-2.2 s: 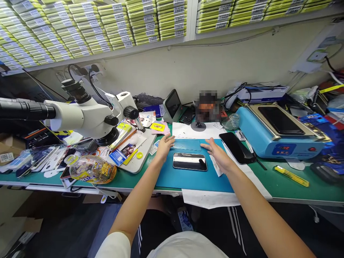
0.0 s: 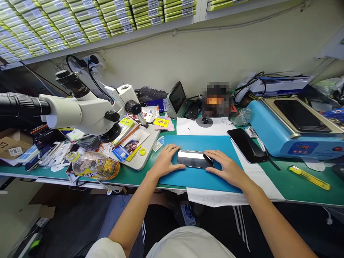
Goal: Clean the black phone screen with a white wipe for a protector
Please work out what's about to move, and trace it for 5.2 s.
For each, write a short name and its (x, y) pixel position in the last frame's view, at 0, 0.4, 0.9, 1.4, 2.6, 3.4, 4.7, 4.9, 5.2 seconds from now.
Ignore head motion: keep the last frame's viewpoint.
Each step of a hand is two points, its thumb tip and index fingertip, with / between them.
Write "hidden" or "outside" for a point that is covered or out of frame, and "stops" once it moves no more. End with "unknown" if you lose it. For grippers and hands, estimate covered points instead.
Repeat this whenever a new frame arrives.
right hand: (206, 167)/(202, 153) (208, 167)/(203, 154) (208, 167)/(203, 154) (207, 167)/(203, 154) (210, 162)/(206, 164) (205, 163)/(199, 163) (202, 164)/(200, 156) (202, 168)/(201, 165) (197, 167)/(196, 159)

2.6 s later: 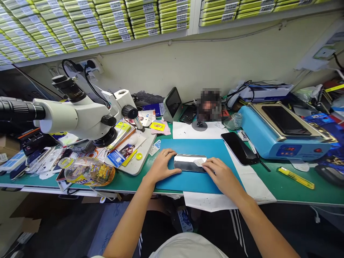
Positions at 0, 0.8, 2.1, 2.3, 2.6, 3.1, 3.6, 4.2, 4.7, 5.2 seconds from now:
white cleaning wipe: (199, 163) (195, 164) (197, 162) (197, 169) (195, 163) (180, 160) (179, 159) (193, 170) (198, 162) (200, 166)
right hand: (206, 165)/(201, 167) (200, 166)/(195, 166) (198, 167)/(195, 160) (198, 171)/(197, 169) (193, 170)/(192, 162) (177, 169)/(177, 158) (173, 171)/(173, 160) (194, 181)/(191, 169) (195, 172)/(195, 159) (197, 176)/(199, 163)

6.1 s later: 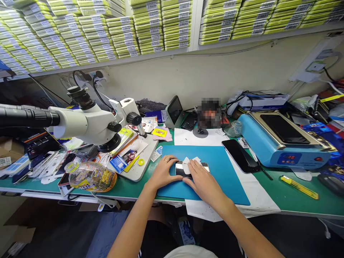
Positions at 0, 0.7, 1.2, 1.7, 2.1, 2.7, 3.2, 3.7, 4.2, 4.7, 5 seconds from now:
white cleaning wipe: (188, 165) (190, 166) (199, 169) (196, 168) (218, 169) (225, 171) (225, 171) (220, 170) (220, 170) (200, 170) (204, 164)
right hand: (183, 178)/(185, 162) (185, 180)/(186, 163) (196, 182)/(197, 167) (196, 178)/(194, 164) (223, 172)/(219, 171) (177, 169)/(176, 164) (189, 171)/(187, 161) (216, 175)/(213, 172) (218, 173)/(217, 172) (199, 184)/(196, 171) (184, 177)/(187, 156)

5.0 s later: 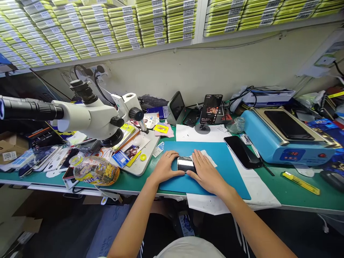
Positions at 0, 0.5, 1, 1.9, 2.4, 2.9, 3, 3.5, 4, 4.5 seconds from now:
white cleaning wipe: (206, 160) (200, 160) (199, 162) (198, 162) (195, 161) (193, 160) stops
left hand: (185, 172)/(182, 157) (184, 172)/(182, 158) (184, 172)/(182, 158) (184, 172)/(181, 157) (183, 171)/(181, 158) (174, 160)/(181, 156) (175, 160)/(180, 153) (174, 156)/(178, 152) stops
right hand: (186, 172)/(190, 153) (180, 174)/(182, 154) (179, 179)/(181, 156) (178, 180)/(182, 158) (173, 176)/(179, 157) (173, 174)/(177, 153) (172, 179)/(177, 157) (169, 181)/(175, 160) (169, 181)/(175, 157) (170, 177)/(174, 155)

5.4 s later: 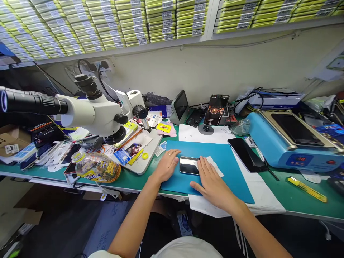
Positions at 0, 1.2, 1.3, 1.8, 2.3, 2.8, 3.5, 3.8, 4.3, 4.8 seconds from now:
white cleaning wipe: (213, 167) (205, 164) (195, 162) (213, 163) (205, 162) (191, 167) (186, 163) (196, 163) (209, 165) (206, 161)
right hand: (191, 182)/(197, 158) (182, 181)/(188, 158) (174, 180)/(179, 157) (191, 177)/(197, 155) (183, 179)/(187, 155) (183, 169)/(187, 147) (179, 164)/(182, 146) (188, 164)/(191, 148) (184, 170)/(185, 149) (182, 166)/(185, 148)

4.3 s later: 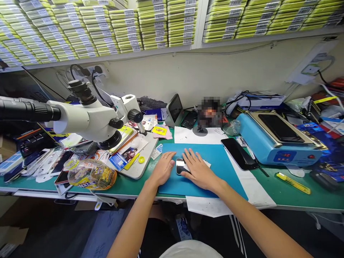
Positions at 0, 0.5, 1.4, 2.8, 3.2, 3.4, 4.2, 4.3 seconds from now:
white cleaning wipe: (205, 165) (201, 161) (192, 164) (180, 159) (191, 158) (192, 163) (198, 164) (204, 164)
left hand: (174, 160)/(178, 153) (175, 160)/(178, 153) (173, 159)/(175, 150) (167, 156)/(170, 147) (166, 156)/(170, 147) (166, 155)/(169, 147) (162, 153)/(169, 148) (162, 153)/(169, 148)
right hand: (181, 172)/(181, 151) (179, 167)/(181, 149) (185, 168)/(187, 149) (173, 162)/(176, 146) (168, 161)/(172, 146) (166, 168)/(170, 150) (173, 170)/(174, 153) (179, 168)/(180, 151)

